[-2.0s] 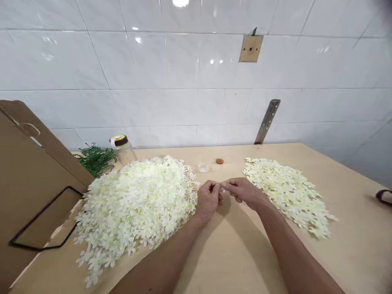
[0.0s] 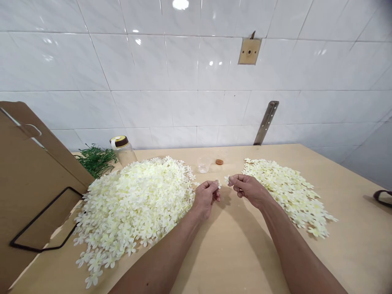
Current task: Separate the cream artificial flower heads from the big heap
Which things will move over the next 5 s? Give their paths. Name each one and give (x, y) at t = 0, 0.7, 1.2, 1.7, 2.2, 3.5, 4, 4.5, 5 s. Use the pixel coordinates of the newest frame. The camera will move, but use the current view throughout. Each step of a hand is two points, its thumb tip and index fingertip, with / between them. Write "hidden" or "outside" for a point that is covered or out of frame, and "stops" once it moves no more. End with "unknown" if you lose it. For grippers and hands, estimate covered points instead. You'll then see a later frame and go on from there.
cream artificial flower head: (227, 180) (224, 182) (221, 185) (214, 178) (194, 171) hidden hidden hidden hidden
left hand: (220, 181)/(217, 188) (222, 182)/(219, 189) (220, 180)/(219, 190) (229, 194)/(229, 197) (228, 196)/(229, 203) (227, 197)/(227, 203) (229, 195)/(231, 200) stops
right hand: (230, 178)/(231, 185) (228, 179)/(230, 187) (225, 181)/(228, 188) (215, 174)/(219, 181) (195, 173)/(195, 170) (202, 172)/(205, 171) (217, 159)/(218, 161) (252, 185)/(253, 185) (253, 190)/(252, 188)

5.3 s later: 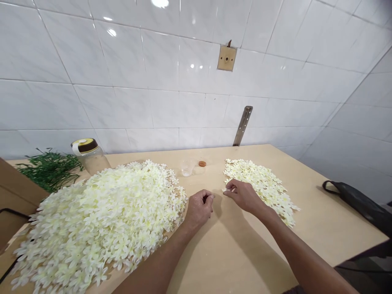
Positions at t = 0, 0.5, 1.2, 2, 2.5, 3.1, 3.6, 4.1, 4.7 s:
cream artificial flower head: (226, 189) (206, 190) (208, 192) stops
left hand: (213, 195)/(214, 200) (205, 186)/(206, 191) (207, 185)/(204, 188) (211, 190)/(208, 191) (209, 187)/(206, 191) (209, 187)/(207, 196) stops
right hand: (227, 192)/(227, 191) (208, 191)/(207, 188) (211, 192)/(206, 194) (212, 194)/(207, 188) (211, 195)/(217, 206) (212, 194)/(207, 187) (211, 193)/(214, 204) (210, 195)/(208, 188) (211, 196)/(214, 205)

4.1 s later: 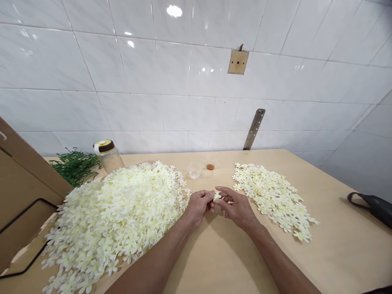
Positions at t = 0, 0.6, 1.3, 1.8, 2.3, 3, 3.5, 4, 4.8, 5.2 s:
right hand: (217, 200)/(215, 192) (218, 201)/(221, 210) (217, 200)/(217, 193) (219, 197)/(216, 199) (218, 196)/(217, 204) (220, 197)/(216, 205) (220, 200)/(216, 193) (220, 197)/(218, 191) (219, 198)/(215, 196) (220, 196)/(218, 195)

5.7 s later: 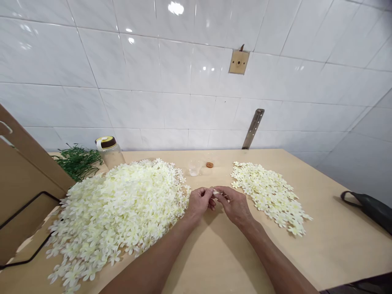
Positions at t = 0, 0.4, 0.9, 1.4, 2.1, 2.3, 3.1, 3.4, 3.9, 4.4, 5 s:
right hand: (218, 193)/(214, 191) (217, 193)/(213, 191) (222, 191)/(221, 193) (217, 195)/(217, 191) (218, 193)/(214, 188) (218, 194)/(214, 195) (216, 192)/(216, 193) (217, 193)/(218, 200) (217, 191)/(221, 200) (218, 190)/(220, 202) (220, 187)/(220, 198)

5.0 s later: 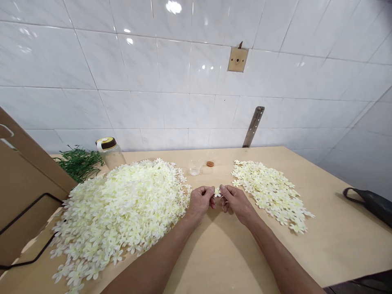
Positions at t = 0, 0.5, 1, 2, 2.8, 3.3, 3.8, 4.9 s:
right hand: (221, 186)/(220, 196) (217, 193)/(216, 191) (220, 189)/(218, 194) (225, 180)/(225, 187) (214, 188)/(212, 188) (217, 187)/(216, 191) (216, 186)/(216, 189) (227, 177)/(226, 183)

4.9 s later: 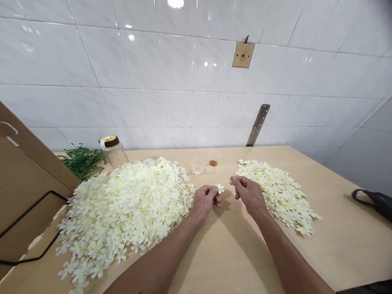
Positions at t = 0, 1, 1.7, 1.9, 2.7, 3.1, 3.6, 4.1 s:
right hand: (231, 177)/(231, 183) (220, 188)/(219, 188) (220, 186)/(220, 191) (221, 185)/(221, 193) (226, 176)/(226, 182) (219, 184)/(219, 183) (220, 188)/(219, 189) (220, 187)/(218, 189)

